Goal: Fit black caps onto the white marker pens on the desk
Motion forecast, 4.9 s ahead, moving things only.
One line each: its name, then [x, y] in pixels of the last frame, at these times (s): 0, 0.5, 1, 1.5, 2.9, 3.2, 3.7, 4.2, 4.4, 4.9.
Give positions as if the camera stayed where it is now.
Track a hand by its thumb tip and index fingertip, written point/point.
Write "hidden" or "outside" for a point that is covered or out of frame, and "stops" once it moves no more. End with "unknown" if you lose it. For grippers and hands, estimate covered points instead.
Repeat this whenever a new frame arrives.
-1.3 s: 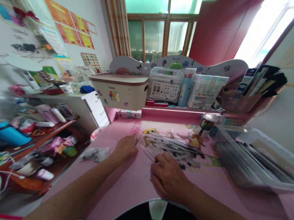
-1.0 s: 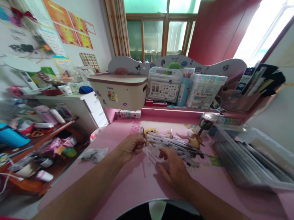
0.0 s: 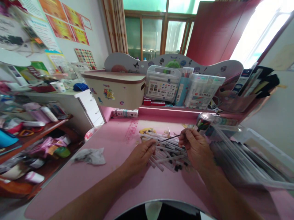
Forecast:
white translucent marker pen: [152, 145] [156, 144] [152, 148] [160, 150] [160, 150] [160, 152] [160, 155] [160, 158] [161, 161] [163, 162]
small black pen cap: hidden [176, 167] [175, 166] [172, 151] [165, 150] [164, 150] [164, 152] hidden hidden hidden
left hand: [155, 147]/[159, 151] [156, 149]/[161, 139] [154, 146]/[159, 139] [158, 154]/[165, 147] [158, 155]/[162, 154] [159, 156]/[158, 164] [159, 157]/[158, 167] [161, 160]/[159, 167] stops
right hand: [185, 130]/[182, 133] [176, 141]/[173, 141] [180, 166]/[176, 170] [173, 155]/[173, 154] [167, 152]/[165, 154] [168, 152]/[163, 154] [167, 153]/[166, 156] [166, 154]/[169, 162] [168, 148]/[173, 163] [168, 148]/[169, 157]

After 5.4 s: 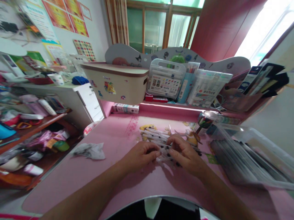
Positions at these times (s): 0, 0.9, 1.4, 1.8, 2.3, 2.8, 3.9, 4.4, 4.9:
white translucent marker pen: [164, 157] [142, 142] [157, 155] [162, 153] [154, 137] [154, 139] [159, 149] [258, 133] [257, 152]
small black pen cap: hidden [145, 124] [151, 139] [149, 140] [138, 133] [138, 133] [148, 145] hidden hidden
left hand: [160, 155]/[162, 158] [147, 131]/[147, 133] [158, 144]/[156, 147] [157, 143]/[157, 146] [146, 134]/[149, 133] [149, 135]/[149, 134] [164, 152]/[161, 145] [161, 148]/[158, 135] [159, 148]/[159, 141]
right hand: [169, 149]/[167, 149] [184, 159]/[182, 161] [181, 158]/[179, 161] [179, 155]/[177, 153] [174, 139]/[178, 139] [168, 142]/[171, 142] [163, 152]/[161, 155] [255, 133]/[247, 131] [258, 140]/[257, 151]

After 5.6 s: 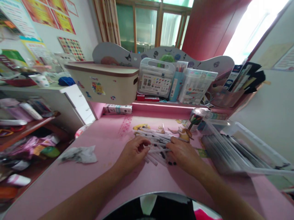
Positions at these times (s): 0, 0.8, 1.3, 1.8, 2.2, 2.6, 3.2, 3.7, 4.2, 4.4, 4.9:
white translucent marker pen: [155, 147] [147, 143] [139, 142] [141, 144] [141, 144] [142, 144] [146, 147] [147, 148] [146, 146] [141, 141] [140, 139]
left hand: [148, 148]/[151, 147] [147, 137]/[148, 140] [130, 132]/[134, 134] [134, 133]/[135, 134] [134, 133]/[136, 135] [136, 134]/[137, 136] [148, 142]/[151, 149] [149, 143]/[152, 150] [146, 141]/[149, 145] [139, 136]/[143, 139] [138, 135]/[142, 136]
right hand: [172, 151]/[168, 152] [163, 150]/[159, 149] [171, 151]/[166, 153] [175, 146]/[171, 148] [173, 142]/[171, 145] [173, 147]/[172, 149] [172, 144]/[170, 146] [177, 148]/[175, 149] [176, 147]/[174, 148] [176, 150]/[175, 151] [174, 155]/[172, 155]

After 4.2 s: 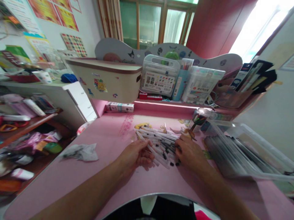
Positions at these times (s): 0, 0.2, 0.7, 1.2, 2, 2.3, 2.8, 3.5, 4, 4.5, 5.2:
white translucent marker pen: [147, 145] [143, 141] [142, 138] [146, 140] [145, 139] [148, 143] [149, 144] [150, 144] [150, 144] [149, 144] [138, 137]
thin black pen refill: [171, 143] [170, 144] [167, 145] [164, 145] hidden hidden hidden hidden hidden hidden hidden
left hand: [148, 140]/[151, 145] [141, 136]/[145, 138] [139, 134]/[144, 136] [145, 136]/[148, 138] [145, 137]/[147, 136] [150, 143]/[151, 140] [151, 144]/[153, 141] [154, 146]/[154, 142] [155, 145]/[155, 142] [155, 146]/[156, 143] [142, 133]/[144, 138]
right hand: [179, 147]/[176, 149] [179, 150]/[177, 152] [177, 156]/[174, 156] [170, 154]/[169, 150] [180, 162]/[175, 164] [173, 157]/[172, 153] [166, 152]/[169, 148] [169, 148]/[168, 150] unknown

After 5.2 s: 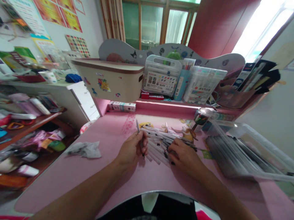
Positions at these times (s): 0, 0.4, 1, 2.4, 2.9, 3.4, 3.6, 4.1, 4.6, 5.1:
white translucent marker pen: [140, 136] [146, 137] [159, 148] [161, 152] [163, 153] [163, 152] [188, 148] [253, 146] hidden hidden
left hand: [144, 131]/[146, 137] [148, 133]/[153, 141] [162, 150]/[166, 152] [161, 156]/[169, 157] [163, 158]/[168, 158] [160, 154]/[163, 151] [161, 153]/[162, 148] [159, 151]/[160, 147] [158, 149]/[158, 147] [155, 144]/[155, 143]
right hand: [171, 153]/[168, 155] [171, 158]/[167, 161] [177, 138]/[176, 135] [171, 147]/[168, 150] [168, 150]/[170, 152] [170, 154]/[169, 158] [190, 151]/[189, 154] [245, 127]/[246, 139] unknown

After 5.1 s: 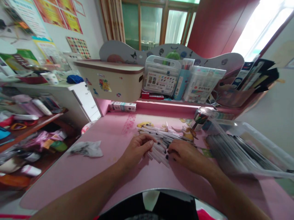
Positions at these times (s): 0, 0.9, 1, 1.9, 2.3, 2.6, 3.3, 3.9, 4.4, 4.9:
left hand: [156, 142]/[155, 142] [160, 150]/[160, 146] [163, 155]/[164, 148] [159, 147]/[160, 142] [151, 147]/[157, 147] [153, 150]/[161, 146] [154, 147]/[159, 148] [151, 145]/[158, 140] [149, 140]/[156, 138] [151, 143]/[158, 141]
right hand: [175, 152]/[171, 157] [174, 150]/[173, 151] [170, 151]/[169, 152] [165, 151]/[162, 151] [173, 153]/[172, 155] [173, 153]/[172, 156] [179, 151]/[179, 152] [180, 150]/[180, 152] [186, 148]/[187, 149] [183, 149]/[184, 150]

